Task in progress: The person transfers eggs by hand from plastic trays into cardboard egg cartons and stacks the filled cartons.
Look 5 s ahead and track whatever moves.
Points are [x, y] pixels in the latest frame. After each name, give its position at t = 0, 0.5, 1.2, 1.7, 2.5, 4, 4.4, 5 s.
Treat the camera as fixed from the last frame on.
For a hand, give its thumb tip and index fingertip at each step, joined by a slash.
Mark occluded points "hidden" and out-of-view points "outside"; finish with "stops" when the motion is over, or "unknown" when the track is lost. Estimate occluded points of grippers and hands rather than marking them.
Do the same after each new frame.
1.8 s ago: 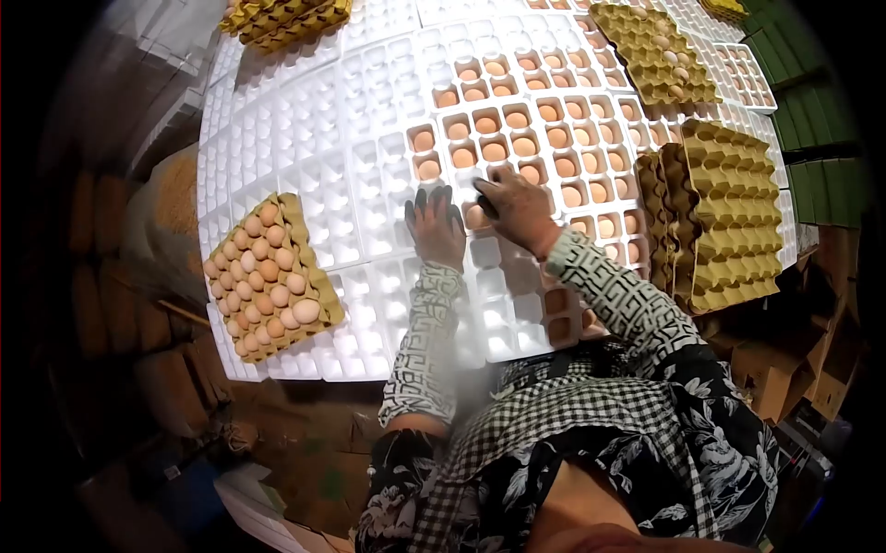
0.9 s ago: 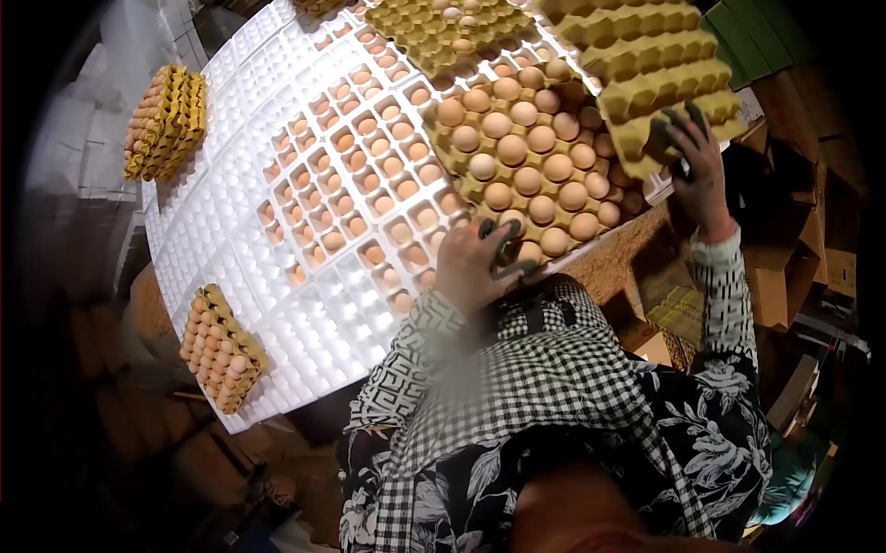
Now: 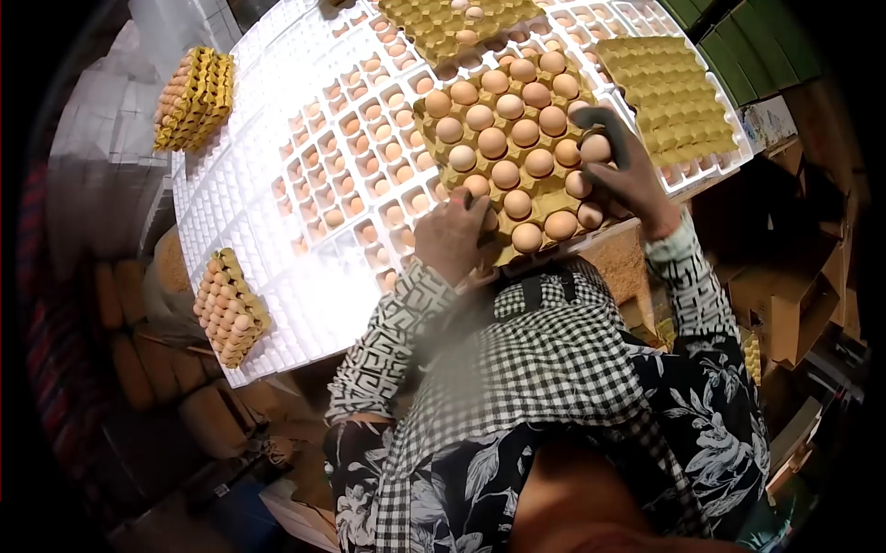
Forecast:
left hand: [492, 238]/[482, 201] [471, 210]/[474, 178] [326, 269]/[308, 261] [246, 277]/[245, 271] [324, 230]/[311, 217] [411, 76]/[408, 64] [447, 114]/[433, 94] [295, 290]/[279, 280]
right hand: [586, 163]/[583, 120] [549, 167]/[534, 144] [365, 263]/[352, 243] [280, 239]/[277, 236] [338, 230]/[332, 216] [491, 89]/[486, 78] [538, 63]/[511, 59] [302, 315]/[292, 290]

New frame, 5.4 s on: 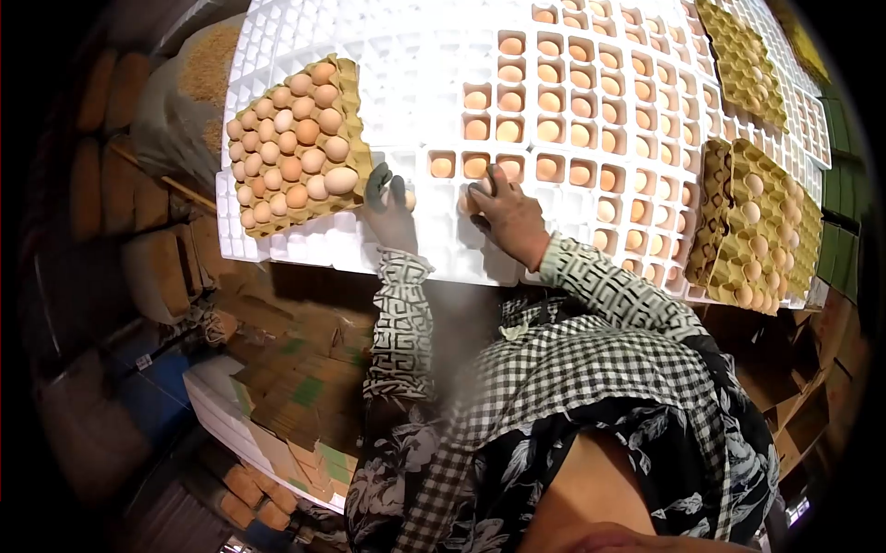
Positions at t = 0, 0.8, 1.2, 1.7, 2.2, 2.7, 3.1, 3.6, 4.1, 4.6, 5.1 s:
brown egg: [753, 184] [753, 184] [753, 184] [753, 184] [753, 184] [753, 184] [753, 184] [753, 184] [753, 184] [781, 200] [773, 249]
left hand: [407, 178]/[392, 166] [609, 196]/[615, 170] [755, 226]/[757, 194] [791, 216]/[789, 196] [785, 239]/[781, 222] [580, 246]/[567, 215] [537, 254]/[524, 218] [526, 258]/[531, 240] [738, 220]/[753, 201] [786, 194]/[789, 186] [786, 255]/[784, 223]
right hand: [479, 217]/[476, 194] [771, 240]/[782, 230] [823, 282]/[815, 268] [815, 256]/[812, 236] [791, 224]/[800, 203] [748, 337]/[759, 291] [592, 243]/[575, 228] [610, 286]/[614, 267] [801, 194]/[805, 174] [794, 185]/[796, 168] [782, 266]/[788, 259]

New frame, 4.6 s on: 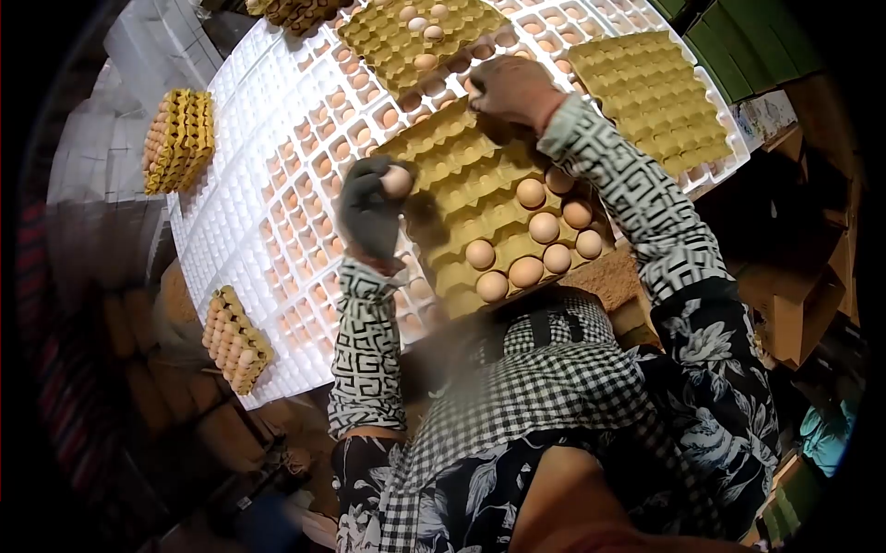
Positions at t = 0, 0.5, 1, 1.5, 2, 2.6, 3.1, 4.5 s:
brown egg: [396, 181] [408, 249] hidden hidden hidden hidden hidden hidden
left hand: [373, 181]/[380, 162] [435, 234]/[427, 192] [372, 333]/[346, 300] [310, 384]/[295, 372] [293, 382]/[282, 375] [392, 345]/[385, 319] [509, 279]/[498, 249] [288, 380]/[274, 368]
right hand: [469, 100]/[473, 70] [561, 194]/[578, 169] [480, 333]/[471, 289] [313, 383]/[308, 376] [297, 380]/[284, 372] [576, 285]/[561, 255] [581, 248]/[613, 234] [275, 382]/[261, 369]

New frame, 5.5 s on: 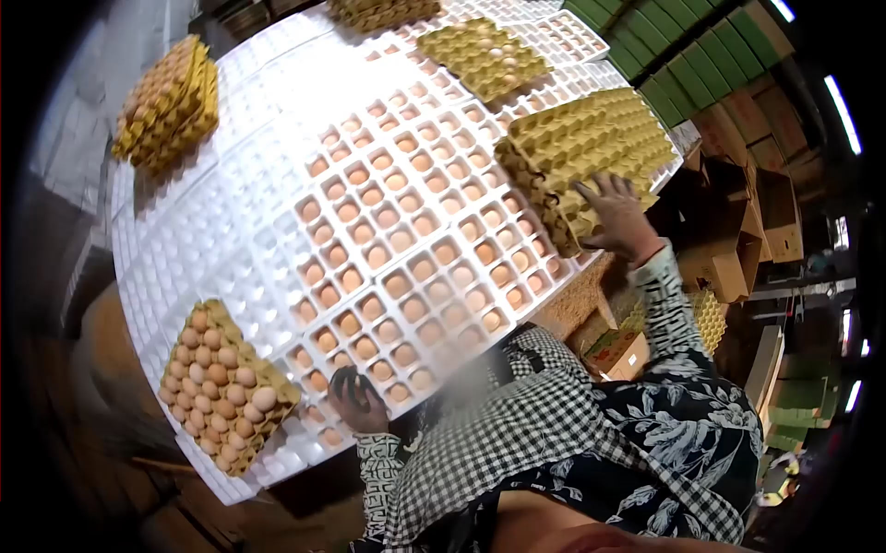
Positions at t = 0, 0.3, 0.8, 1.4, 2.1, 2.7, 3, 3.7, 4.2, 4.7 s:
yellow cardboard egg tray: [581, 166] [573, 175] [638, 115] [624, 137] [635, 130] stops
yellow cardboard egg tray: hidden hidden [586, 168] [576, 175] [570, 182] [444, 285] [405, 309] stops
dark brown egg: hidden hidden [580, 174] [580, 174] [584, 170] [442, 293] [394, 318] stops
left hand: [359, 387]/[348, 373] [518, 263]/[508, 241] [579, 214]/[557, 184] [577, 221]/[555, 185] [576, 175]/[567, 175] [411, 323]/[408, 303] [351, 347]/[345, 337] [337, 253]/[333, 231] [380, 258]/[379, 235] [411, 263]/[386, 240]
right hand: [582, 231]/[573, 180] [635, 182]/[630, 157] [695, 133]/[692, 116] [669, 140]/[661, 129] [623, 143]/[602, 153] [528, 243]/[511, 244] [459, 259]/[463, 234] [471, 194]/[456, 181] [477, 182]/[457, 166] [461, 247]/[445, 225]

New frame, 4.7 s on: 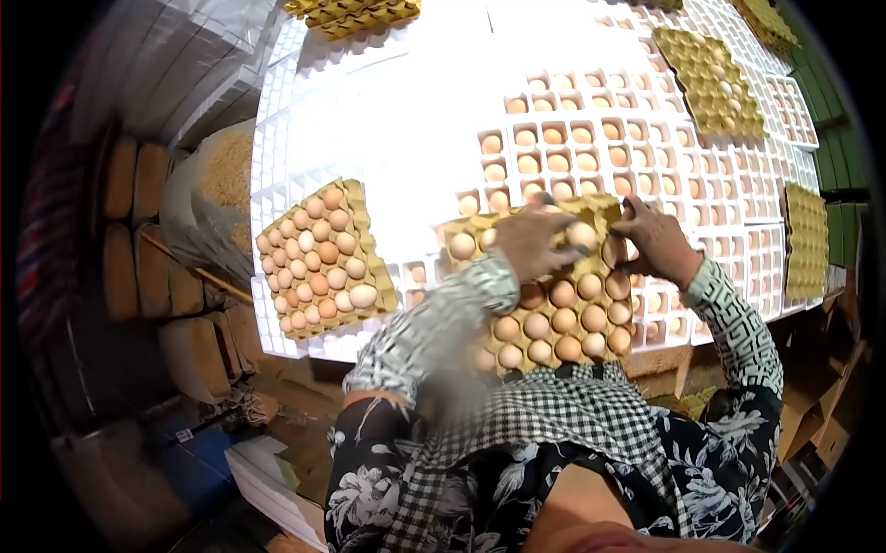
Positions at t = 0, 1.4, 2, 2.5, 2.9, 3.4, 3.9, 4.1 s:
left hand: [580, 259]/[566, 221] [496, 255]/[498, 224] [426, 231]/[439, 216] [463, 286]/[460, 264] [392, 131]/[374, 122] [322, 136]/[315, 139] [377, 139]/[367, 131] [376, 144]/[371, 126]
right hand: [625, 266]/[624, 237] [544, 235]/[538, 212] [567, 247]/[543, 216] [504, 214]/[511, 192] [500, 81]/[507, 69] [368, 122]/[357, 112] [435, 78]/[428, 65] [506, 79]/[499, 64]

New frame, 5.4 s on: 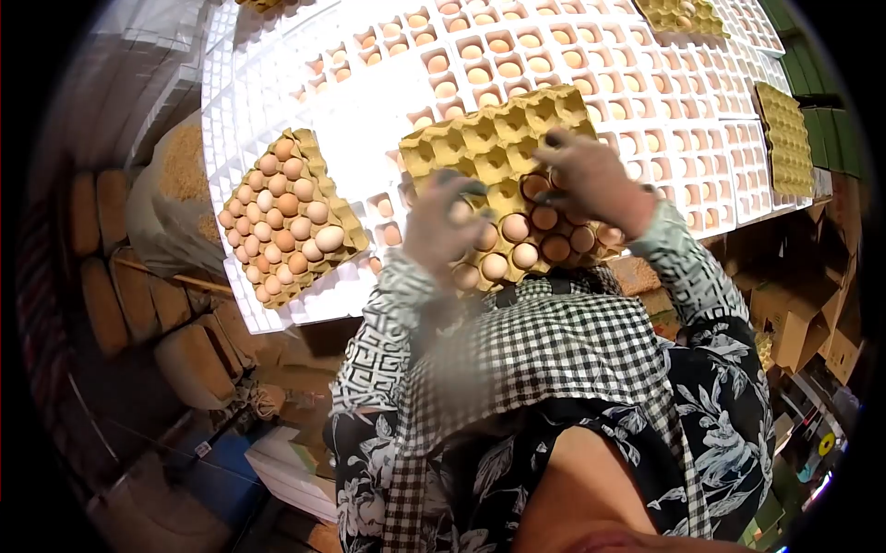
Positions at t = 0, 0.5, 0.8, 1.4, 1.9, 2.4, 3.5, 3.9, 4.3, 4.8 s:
yellow cardboard egg tray: [509, 187] [509, 187] [509, 187] [509, 187] [509, 187] [509, 187] [509, 187] [527, 194] stops
left hand: [487, 214]/[481, 190] [436, 222]/[438, 179] [466, 256]/[459, 229] [355, 112]/[339, 102] [332, 108]/[326, 104] [331, 103]/[321, 99] [391, 100]/[386, 78] [468, 121]/[463, 91] [569, 195]/[573, 167] [552, 199]/[553, 189]
right hand: [555, 188]/[548, 163] [558, 185]/[552, 172] [532, 199]/[537, 192] [378, 87]/[381, 78] [409, 66]/[398, 41] [585, 106]/[577, 74] [607, 156]/[595, 122] [599, 196]/[604, 165] [657, 201]/[639, 178] [644, 236]/[632, 195]

